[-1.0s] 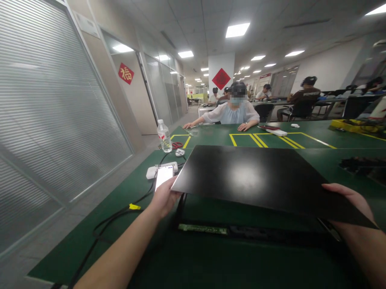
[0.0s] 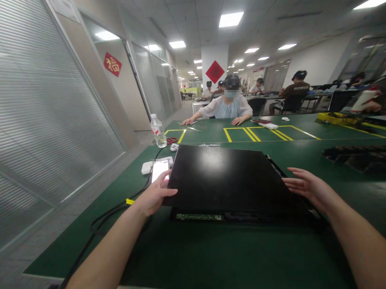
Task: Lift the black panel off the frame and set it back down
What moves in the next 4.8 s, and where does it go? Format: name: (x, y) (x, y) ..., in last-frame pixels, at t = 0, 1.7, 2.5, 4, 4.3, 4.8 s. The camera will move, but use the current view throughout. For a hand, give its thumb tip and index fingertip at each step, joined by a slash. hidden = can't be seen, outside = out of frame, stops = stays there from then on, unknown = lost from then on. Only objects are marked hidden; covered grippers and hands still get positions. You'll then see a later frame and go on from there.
black flat panel: (224, 176) (232, 181) (232, 182) (234, 183) stops
left hand: (180, 193)/(176, 172) (192, 196)/(189, 177) (193, 197)/(190, 177) (187, 194)/(187, 183) stops

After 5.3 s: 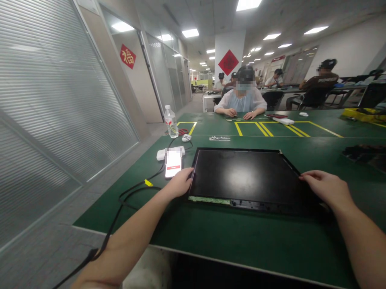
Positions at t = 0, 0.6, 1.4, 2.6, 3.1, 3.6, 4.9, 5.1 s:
left hand: (191, 178)/(197, 170) (197, 190)/(200, 173) (192, 194)/(202, 184) (197, 192)/(202, 183) (198, 183)/(197, 171) (192, 179)/(195, 165) (197, 168)/(198, 161) (194, 170)/(198, 161)
right hand: (303, 176)/(302, 179) (302, 177)/(302, 179) (286, 179)/(280, 173) (303, 174)/(297, 174) (306, 179)/(300, 176) (304, 179)/(300, 178) (301, 179)/(295, 176) (300, 178)/(294, 176)

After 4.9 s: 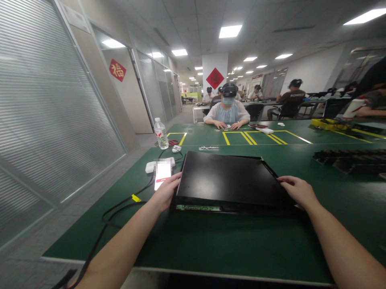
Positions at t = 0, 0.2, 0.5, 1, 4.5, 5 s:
left hand: (186, 179)/(187, 172) (184, 181)/(187, 172) (186, 181)/(187, 173) (188, 183)/(188, 172) (192, 198)/(195, 194) (192, 199)/(195, 194)

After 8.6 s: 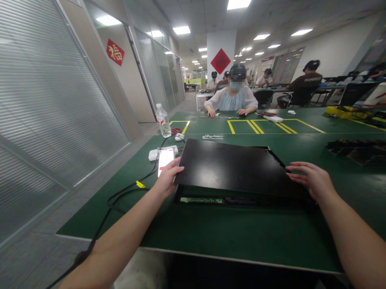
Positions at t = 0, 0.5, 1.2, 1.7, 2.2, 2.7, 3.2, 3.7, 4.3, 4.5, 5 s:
left hand: (185, 169)/(186, 157) (188, 171)/(189, 158) (189, 172)/(191, 160) stops

